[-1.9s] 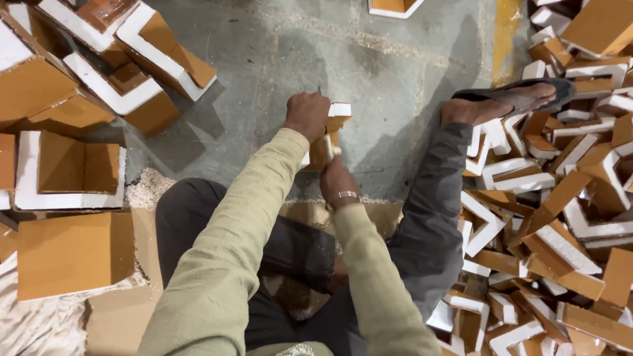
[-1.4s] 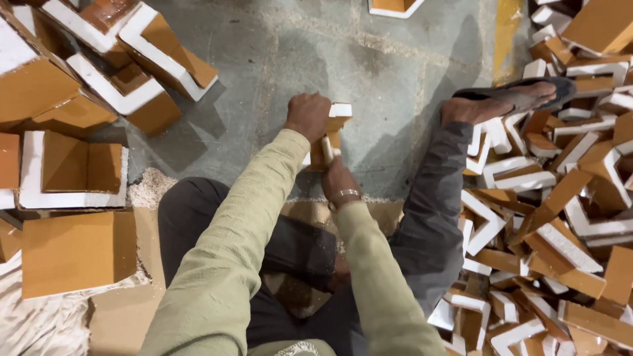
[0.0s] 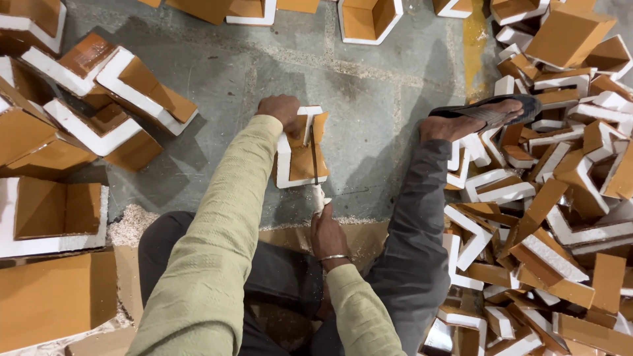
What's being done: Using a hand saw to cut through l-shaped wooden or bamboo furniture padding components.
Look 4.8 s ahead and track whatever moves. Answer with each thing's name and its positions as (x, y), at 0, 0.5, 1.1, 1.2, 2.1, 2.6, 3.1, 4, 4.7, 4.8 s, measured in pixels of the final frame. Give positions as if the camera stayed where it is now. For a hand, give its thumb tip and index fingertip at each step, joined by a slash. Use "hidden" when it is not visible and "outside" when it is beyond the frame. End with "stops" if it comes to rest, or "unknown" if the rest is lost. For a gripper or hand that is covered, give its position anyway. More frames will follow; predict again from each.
hand saw with white wrapped handle: (318, 188) (316, 196) (325, 188) (322, 188) (311, 158) (310, 154) (308, 156) (307, 165) (308, 184) (312, 195)
tan cardboard and foam corner pad: (301, 148) (299, 146) (299, 148) (295, 146) (284, 132) (283, 131) (285, 131) (290, 130) (292, 139) (292, 155)
left hand: (294, 138)/(288, 118) (293, 136)/(286, 117) (311, 104)/(315, 98) (303, 157)/(306, 136) (302, 151)/(292, 150) (302, 149)/(294, 150) (302, 153)/(294, 147) (300, 150)/(297, 147) (295, 152)/(295, 147) (298, 166)/(291, 147)
right hand: (315, 212)/(325, 204) (315, 226)/(326, 219) (325, 225)/(336, 219) (322, 219)/(333, 213) (310, 188)/(320, 187) (311, 176)/(318, 176) (310, 177)/(317, 178) (309, 188)/(314, 188) (308, 204)/(318, 199) (313, 213)/(322, 212)

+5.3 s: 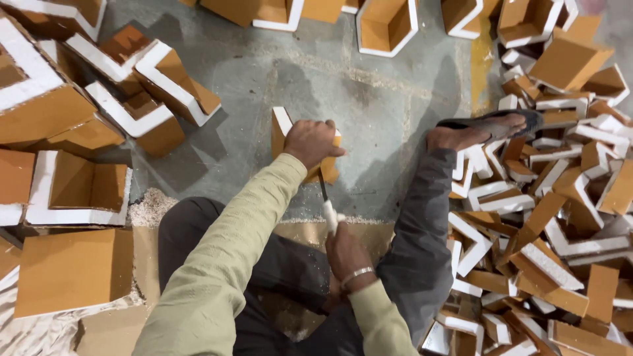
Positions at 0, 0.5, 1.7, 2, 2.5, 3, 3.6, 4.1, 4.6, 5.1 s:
hand saw with white wrapped handle: (327, 203) (326, 201) (312, 232) (299, 200) (316, 216) (318, 208) (344, 123) outside outside (357, 84)
tan cardboard and foam corner pad: (304, 146) (305, 141) (302, 128) (561, 200) outside outside stops
tan cardboard and foam corner pad: hidden hidden outside outside outside outside outside outside outside (318, 83)
tan corner pad with L-shaped foam edge: hidden hidden outside outside outside outside outside outside outside (306, 33)
cardboard and foam offcut strip: hidden hidden (336, 132) outside hidden hidden hidden hidden hidden hidden
left hand: (346, 155)/(321, 136) (345, 148)/(321, 131) (358, 122)/(329, 111) (632, 237)/outside (137, 4)/outside (234, 108)/(223, 111) (308, 124)/(304, 124) (327, 132)/(319, 126) (320, 121)/(313, 117) (314, 114)/(301, 105)
right hand: (330, 232)/(338, 233) (329, 229)/(337, 222) (322, 259)/(326, 253) (319, 252)/(327, 242) (329, 242)/(335, 226) (326, 241)/(334, 228) (352, 171)/(363, 156) outside outside (386, 83)/(377, 73)

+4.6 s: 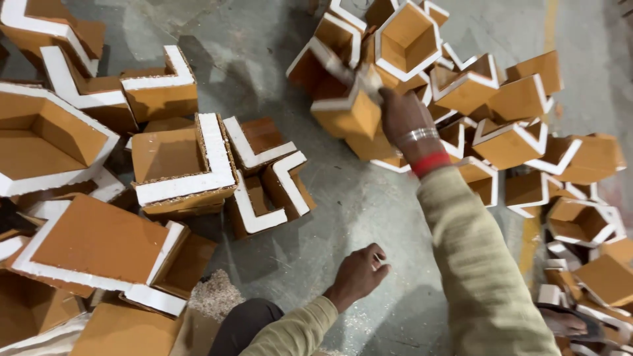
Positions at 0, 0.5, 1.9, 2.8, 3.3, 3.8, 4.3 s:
hand saw with white wrapped handle: (354, 77) (455, 269) (448, 237) outside (389, 283) (402, 310) (415, 337)
foam corner pad with reddish-brown lining: (315, 69) (315, 69) (315, 69) (315, 69) (394, 222) (388, 266) (385, 267)
tan cardboard and foam corner pad: (348, 114) (416, 248) (435, 271) stops
tan corner pad with L-shaped foam edge: (378, 148) (414, 199) (450, 226) stops
left hand: (391, 267)/(383, 257) (389, 260)/(379, 245) (364, 256)/(355, 238) (358, 230)/(343, 214) (369, 234)/(354, 218) (361, 230)/(352, 220) (359, 257)/(346, 234)
right hand: (387, 102)/(382, 91) (489, 288)/(477, 269) (458, 300)/(466, 273) outside (386, 345)/(399, 329) unknown

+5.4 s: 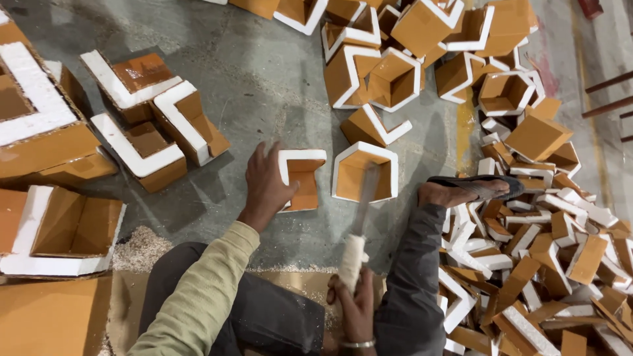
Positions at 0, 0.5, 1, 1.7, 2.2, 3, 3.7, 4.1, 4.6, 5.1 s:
hand saw with white wrapped handle: (355, 239) (333, 216) (317, 205) (313, 204) (309, 182) (304, 175) (305, 211) (295, 181) (293, 190) (301, 218)
foam corner pad with reddish-brown lining: (300, 180) (298, 183) (300, 185) (313, 197) (319, 197) (307, 196) (321, 200) (320, 200) (315, 206) (314, 198)
left hand: (299, 186)/(287, 145) (292, 186)/(281, 153) (295, 186)/(284, 156) (294, 169)/(297, 158) (294, 168)/(294, 166) (298, 164)/(294, 164) (298, 169)/(299, 168) (294, 164)/(295, 163) (292, 168)/(292, 169) (293, 165)/(296, 164)
right hand: (342, 278)/(350, 265) (320, 253)/(337, 241) (311, 238)/(323, 232) (307, 237)/(318, 231) (305, 212)/(315, 204) (304, 201)/(311, 197) (305, 234)/(311, 228) (295, 205)/(302, 199) (291, 212)/(297, 206) (299, 245)/(309, 238)

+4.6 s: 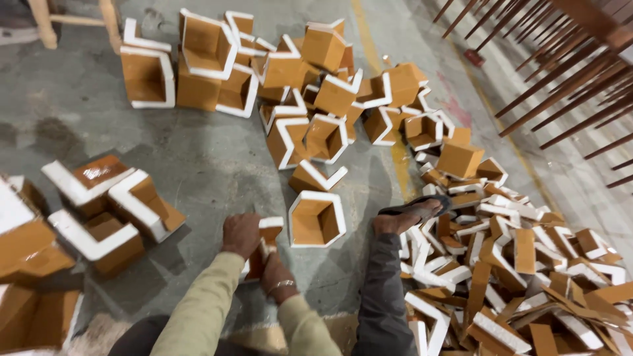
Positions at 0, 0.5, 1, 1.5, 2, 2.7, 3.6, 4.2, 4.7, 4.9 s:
hand saw with white wrapped handle: (264, 247) (275, 271) (285, 285) (278, 280) (275, 280) (276, 281) (275, 267) (275, 267) (276, 270) (278, 286)
foam corner pad with reddish-brown lining: (259, 247) (266, 241) (263, 243) (261, 241) (262, 241) (261, 237) stops
left hand: (256, 226)/(257, 227) (256, 223)/(259, 222) (254, 222)/(256, 221) (250, 219)/(253, 219) (251, 220)/(253, 219) (250, 215)/(251, 213) stops
right hand: (267, 268)/(271, 262) (277, 297)/(286, 288) (289, 320)/(299, 306) (282, 310)/(292, 303) (281, 313)/(290, 304) (280, 314)/(289, 304) (276, 300)/(286, 290) (276, 299)/(287, 290) (278, 301)/(288, 292) (281, 321)/(290, 309)

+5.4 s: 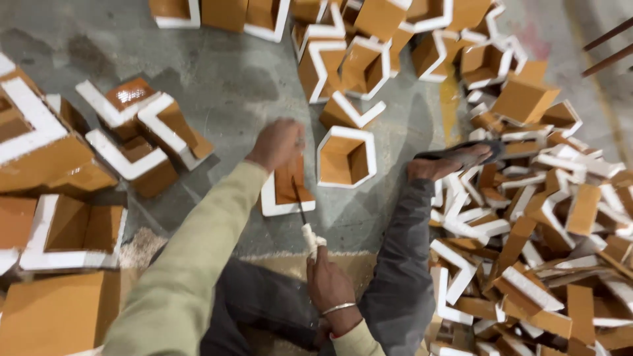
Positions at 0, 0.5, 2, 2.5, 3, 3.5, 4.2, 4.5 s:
hand saw with white wrapped handle: (307, 226) (300, 203) hidden (292, 209) (296, 215) (290, 211) (311, 266) (298, 240)
foam corner pad with reddish-brown lining: (288, 183) (277, 174) hidden (276, 173) (280, 182) (278, 183) (288, 210) (284, 201)
left hand: (302, 150)/(298, 139) (277, 183)/(280, 180) unknown
right hand: (308, 261)/(318, 254) (302, 225)/(308, 224) (346, 90)/(346, 95) (294, 241)/(297, 234) (296, 239)/(303, 238) (292, 235)/(298, 227) (321, 300)/(330, 288) (305, 267)/(307, 264)

